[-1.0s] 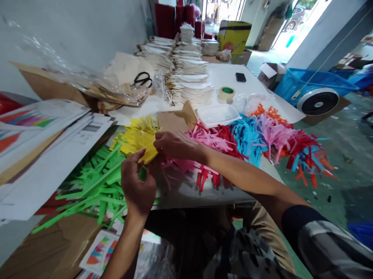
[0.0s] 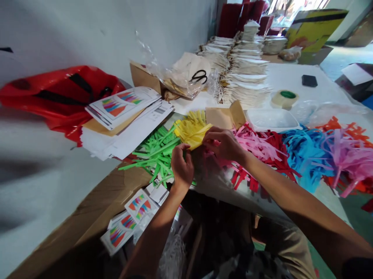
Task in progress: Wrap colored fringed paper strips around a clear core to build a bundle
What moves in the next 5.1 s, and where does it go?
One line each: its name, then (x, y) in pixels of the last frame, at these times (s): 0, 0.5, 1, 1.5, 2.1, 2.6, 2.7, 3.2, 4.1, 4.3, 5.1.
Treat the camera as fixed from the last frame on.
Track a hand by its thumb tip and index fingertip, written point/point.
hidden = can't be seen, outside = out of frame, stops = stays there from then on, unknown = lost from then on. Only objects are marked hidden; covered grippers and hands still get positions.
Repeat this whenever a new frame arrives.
yellow fringed paper sheet: (196, 136) (197, 135) (197, 136) (198, 134) (199, 138) (200, 139) (199, 139) (203, 133) (355, 191) outside outside
left hand: (187, 151)/(189, 147) (191, 150)/(190, 142) (194, 153)/(191, 135) (197, 148)/(197, 138) (195, 147)/(193, 144) (196, 147)/(195, 146) (194, 148)/(195, 146) (196, 143)/(200, 142) (191, 140)/(199, 134) (195, 149)/(201, 139) outside

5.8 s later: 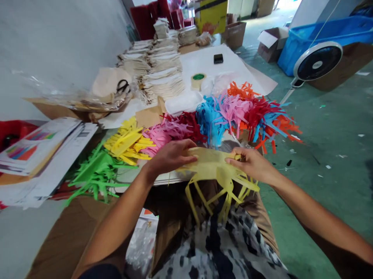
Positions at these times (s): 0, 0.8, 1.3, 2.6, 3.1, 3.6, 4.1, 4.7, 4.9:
yellow fringed paper sheet: (212, 166) (219, 159) (216, 159) (222, 156) (212, 157) (222, 155) (218, 154) (216, 155) (222, 153)
left hand: (200, 160)/(198, 151) (216, 172)/(220, 170) (205, 156)/(203, 159) (211, 172)/(223, 167) (195, 156)/(192, 159) (217, 159)/(217, 162) (205, 154)/(204, 156) (202, 156)/(202, 154) (217, 162)/(220, 146)
right hand: (226, 162)/(231, 165) (233, 173)/(225, 168) (228, 156)/(232, 156) (231, 175)/(222, 165) (234, 168)/(228, 163) (229, 162)/(230, 158) (231, 153)/(236, 156) stops

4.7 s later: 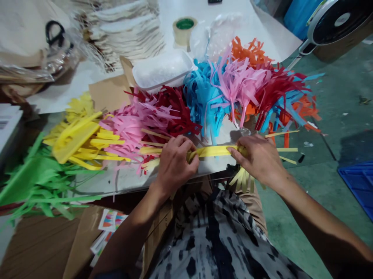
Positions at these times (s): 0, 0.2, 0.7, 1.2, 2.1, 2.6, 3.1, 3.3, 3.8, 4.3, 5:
yellow fringed paper sheet: (213, 151) (222, 150) (223, 153) (209, 156) (219, 151) (216, 150) (217, 150) (220, 149) (212, 153) (219, 149) (214, 150)
left hand: (194, 154)/(194, 152) (215, 165)/(221, 143) (226, 178)/(226, 155) (191, 161)/(190, 160) (213, 158)/(211, 158) (202, 152)/(196, 155) (201, 151)/(200, 147) (209, 159)/(219, 156) (194, 153)/(199, 152) (214, 151)/(211, 152) (201, 149)/(198, 151)
right hand: (230, 149)/(240, 152) (229, 150)/(238, 150) (240, 166)/(229, 154) (233, 160)/(227, 155) (231, 153)/(230, 149) (230, 147)/(235, 147) (233, 146)/(234, 143) (235, 150)/(227, 148) (229, 154)/(226, 150) (225, 153)/(224, 149) (229, 147)/(231, 147)

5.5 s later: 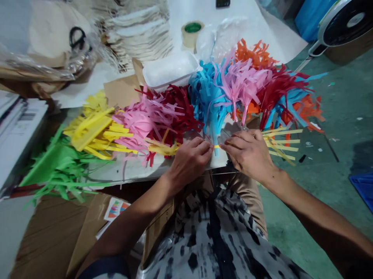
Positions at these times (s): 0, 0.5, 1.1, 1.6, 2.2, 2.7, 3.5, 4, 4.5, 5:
yellow fringed paper sheet: (216, 146) (216, 165) (221, 190) hidden hidden (103, 224) (87, 177) hidden hidden hidden
left hand: (209, 154)/(215, 150) (204, 169)/(207, 160) (215, 186)/(222, 178) (234, 209)/(230, 209) (223, 187)/(220, 187) (178, 161)/(177, 161) (148, 146)/(158, 148) (151, 158)/(155, 157) (166, 172)/(168, 173) (173, 183)/(175, 188)
right hand: (227, 150)/(221, 150) (230, 163)/(223, 159) (230, 178)/(222, 178) (242, 192)/(232, 191) (218, 176)/(216, 175) (168, 136)/(176, 143) (162, 69)/(164, 70) (154, 153)/(156, 156) (174, 169)/(174, 171) (181, 180)/(176, 189)

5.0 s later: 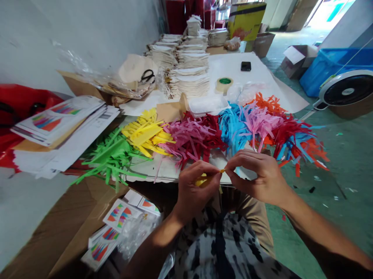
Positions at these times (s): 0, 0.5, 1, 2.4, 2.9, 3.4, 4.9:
yellow fringed paper sheet: (210, 178) (212, 179) (217, 180) hidden (251, 114) stops
yellow fringed paper sheet: hidden hidden hidden (148, 136) (148, 136) (148, 136) (140, 114)
left hand: (221, 173)/(221, 177) (225, 177)/(225, 176) (231, 176)/(230, 178) (158, 166)/(160, 169) (136, 150)/(134, 149) (130, 154)/(133, 153) (99, 144)/(105, 140)
right hand: (228, 171)/(227, 174) (236, 172)/(236, 175) (238, 177)/(238, 175) unknown

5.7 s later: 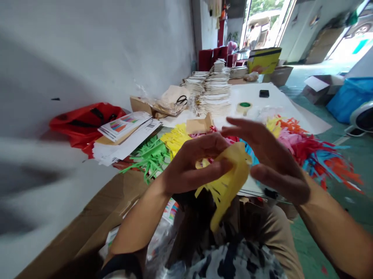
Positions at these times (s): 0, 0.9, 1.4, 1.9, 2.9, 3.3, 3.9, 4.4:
yellow fringed paper sheet: (230, 177) (251, 182) (247, 180) (251, 184) (254, 188) (249, 188) (248, 188) (249, 185)
left hand: (235, 162)/(227, 159) (251, 185)/(251, 164) (254, 193)/(260, 189) (249, 187)/(248, 191) (248, 185)/(244, 188) (242, 178)/(238, 180) (241, 174)/(237, 174) (257, 201)/(259, 190)
right hand: (247, 174)/(232, 135) (263, 176)/(261, 168) (267, 200)/(260, 184) (267, 198)/(263, 182) (267, 197)/(262, 193) (264, 186)/(267, 192) (263, 184)/(269, 191) (264, 183)/(270, 185)

